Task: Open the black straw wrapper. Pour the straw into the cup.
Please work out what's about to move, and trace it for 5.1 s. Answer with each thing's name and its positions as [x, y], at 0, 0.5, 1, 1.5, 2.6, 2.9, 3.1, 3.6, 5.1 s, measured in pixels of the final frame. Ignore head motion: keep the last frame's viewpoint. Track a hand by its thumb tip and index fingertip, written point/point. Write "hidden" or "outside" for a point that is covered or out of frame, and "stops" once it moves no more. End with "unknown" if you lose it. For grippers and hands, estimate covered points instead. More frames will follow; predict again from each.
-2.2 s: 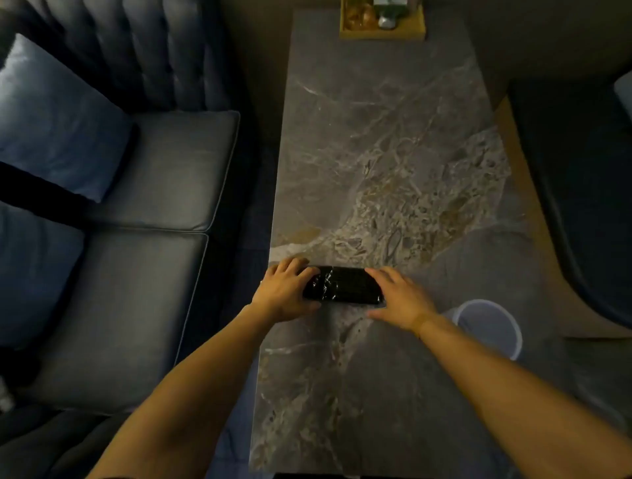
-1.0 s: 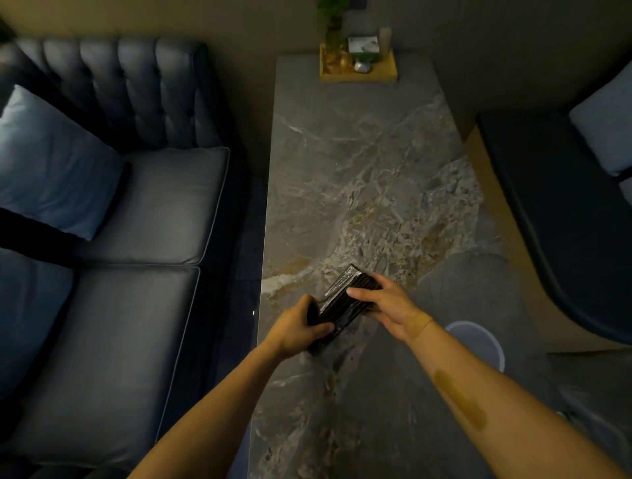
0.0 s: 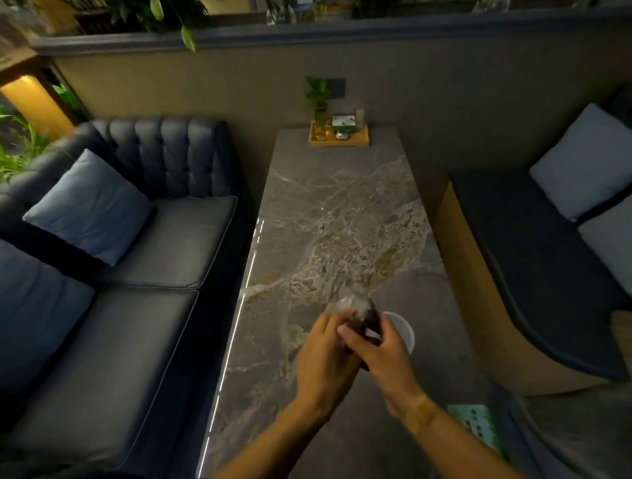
clear plastic straw wrapper: [355, 321] [438, 414] [436, 442] [410, 433] [382, 400] [382, 389] [378, 385] [371, 371] [347, 393]
bundle of black straws: [361, 326] [437, 426] [437, 461] [413, 454] [386, 419] [383, 408] [379, 404] [357, 392] [350, 382]
left hand: [367, 341]/[359, 314] [408, 374]/[410, 341] [391, 378]/[394, 351] [355, 333]/[367, 336] [352, 328]/[339, 327] [362, 332]/[350, 319] [370, 345]/[358, 324] [351, 339]/[343, 316] [373, 367]/[357, 366]
right hand: [339, 331]/[352, 309] [422, 349]/[411, 335] [393, 369]/[375, 359] [371, 410]/[358, 354] [356, 408]/[365, 331] [359, 374]/[362, 334] [370, 355]/[359, 332] [395, 330]/[379, 336] [359, 355]/[357, 361]

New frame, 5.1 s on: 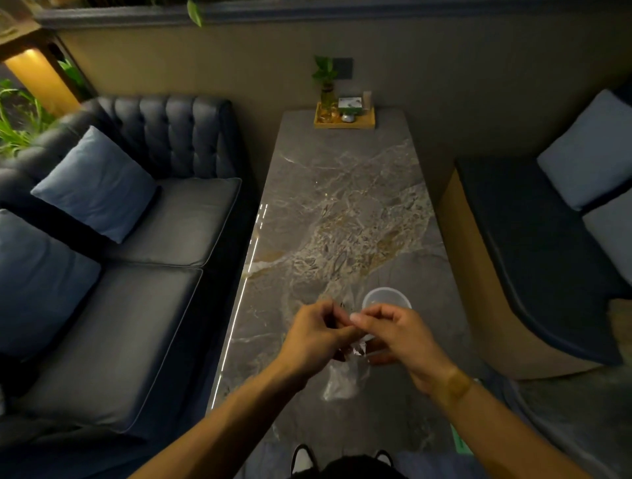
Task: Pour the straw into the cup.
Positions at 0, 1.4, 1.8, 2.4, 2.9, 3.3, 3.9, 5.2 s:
clear plastic straw wrapper: [341, 351] [320, 354] [326, 309] [338, 295] [323, 293] [318, 294] [321, 288] [339, 267]
bundle of black straws: [344, 341] [340, 338] [338, 308] [341, 303] [311, 303] [303, 300] [314, 301] [336, 294]
left hand: [365, 328]/[351, 328] [337, 313]/[326, 311] [285, 316]/[290, 317] [285, 305]/[286, 304] [249, 288]/[252, 290] [241, 275]/[245, 275] [249, 247]/[252, 250] [294, 203]/[298, 207]
right hand: [353, 316]/[351, 323] [324, 287]/[330, 295] [335, 271]/[336, 275] [379, 236]/[378, 242] [408, 276]/[405, 274] [403, 282]/[399, 284] [404, 289]/[399, 291] [404, 294]/[402, 297]

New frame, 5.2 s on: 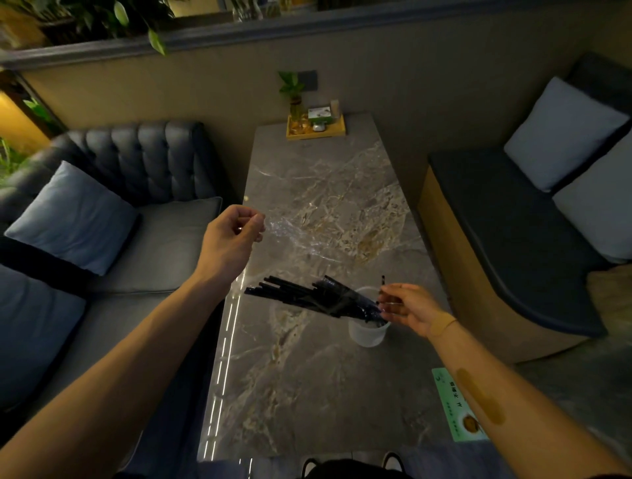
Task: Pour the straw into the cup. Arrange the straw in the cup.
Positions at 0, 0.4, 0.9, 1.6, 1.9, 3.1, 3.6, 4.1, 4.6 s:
clear plastic straw wrapper: [314, 272] [324, 262] [336, 257] [343, 254] [329, 246] [268, 270] [269, 284] [269, 346] [275, 379]
bundle of black straws: [318, 298] [332, 296] [346, 295] [360, 305] stops
left hand: [260, 214]/[264, 217] [289, 199]/[293, 199] [330, 184]/[332, 187] [347, 182]/[349, 185] [319, 171]/[322, 172] [173, 300]/[170, 301] [188, 357]/[202, 352] [221, 360]/[224, 363] [225, 385]/[222, 389]
right hand: [383, 290]/[381, 293] [391, 292]/[389, 294] [394, 300]/[393, 303] [389, 308]/[389, 311] [380, 299]/[379, 303] [323, 278]/[345, 261] [269, 297]/[265, 294] [263, 341]/[265, 337] [286, 379]/[286, 364]

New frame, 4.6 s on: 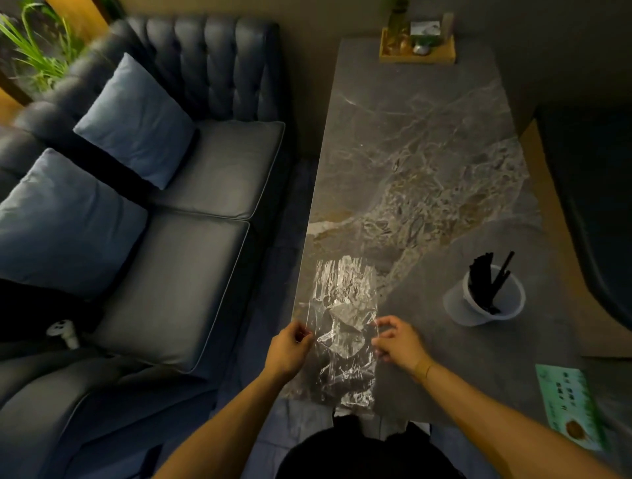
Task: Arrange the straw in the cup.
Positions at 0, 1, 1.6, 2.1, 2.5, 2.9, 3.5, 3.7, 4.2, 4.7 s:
clear plastic straw wrapper: [343, 331] [336, 331] [329, 320] stops
bundle of black straws: [486, 283] [486, 283] [486, 283] [486, 283] [489, 284] [484, 277] [493, 279] [492, 278] [490, 280] [498, 296]
left hand: [312, 335]/[309, 338] [307, 329]/[299, 322] [419, 326]/[411, 306] [480, 323]/[458, 258] [494, 322]/[483, 244] [498, 295]/[494, 263] [488, 274]/[487, 248] [482, 273]/[485, 248] [484, 259]/[490, 243] [527, 301]/[517, 256]
right hand: [376, 343]/[374, 326] [374, 335]/[378, 318] [497, 345]/[491, 326] [538, 325]/[542, 267] [492, 322]/[502, 255] [479, 301]/[477, 263] [475, 288]/[474, 271] [477, 287]/[475, 274] [476, 280]/[481, 271] [474, 292]/[472, 274]

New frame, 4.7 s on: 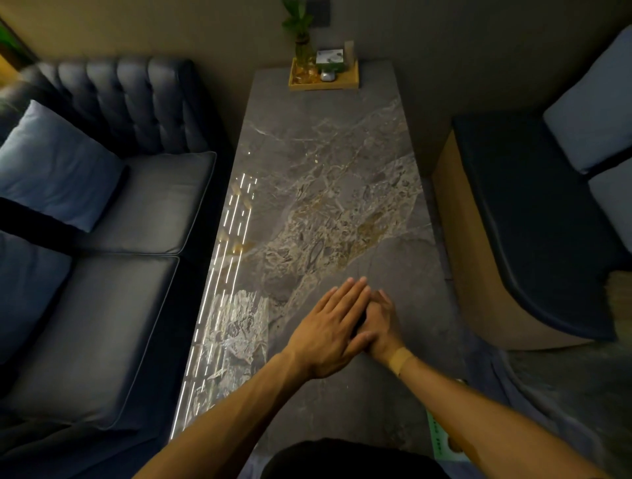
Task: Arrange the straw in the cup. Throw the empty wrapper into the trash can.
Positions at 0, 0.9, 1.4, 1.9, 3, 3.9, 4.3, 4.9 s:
bundle of black straws: [359, 322] [342, 311] [357, 320] [358, 321] [345, 317] stops
left hand: [370, 328]/[365, 283] [356, 331]/[331, 274] [355, 302]/[347, 283] [350, 295]/[350, 296] [356, 341]/[336, 298] [308, 329]/[293, 300] [296, 398]/[289, 371] [191, 450]/[187, 425]
right hand: [342, 319]/[346, 300] [332, 345]/[351, 283] [351, 356]/[367, 286] [349, 355]/[368, 288] [334, 330]/[341, 286] [335, 346]/[359, 285] [374, 385]/[379, 374] [304, 403]/[304, 378]

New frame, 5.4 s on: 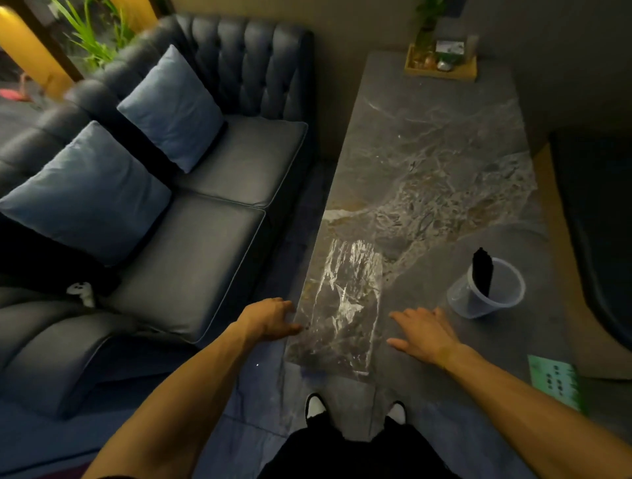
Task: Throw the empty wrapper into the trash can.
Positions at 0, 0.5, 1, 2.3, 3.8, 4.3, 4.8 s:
clear plastic straw wrapper: [343, 306] [343, 306] [347, 305] [400, 249] outside hidden hidden
left hand: [304, 327]/[294, 311] [318, 302]/[311, 296] [319, 298]/[319, 300] [358, 250]/[356, 251] outside outside unknown
right hand: [387, 339]/[392, 314] [382, 316]/[394, 295] [375, 303]/[381, 302] [443, 268]/[439, 261] outside unknown

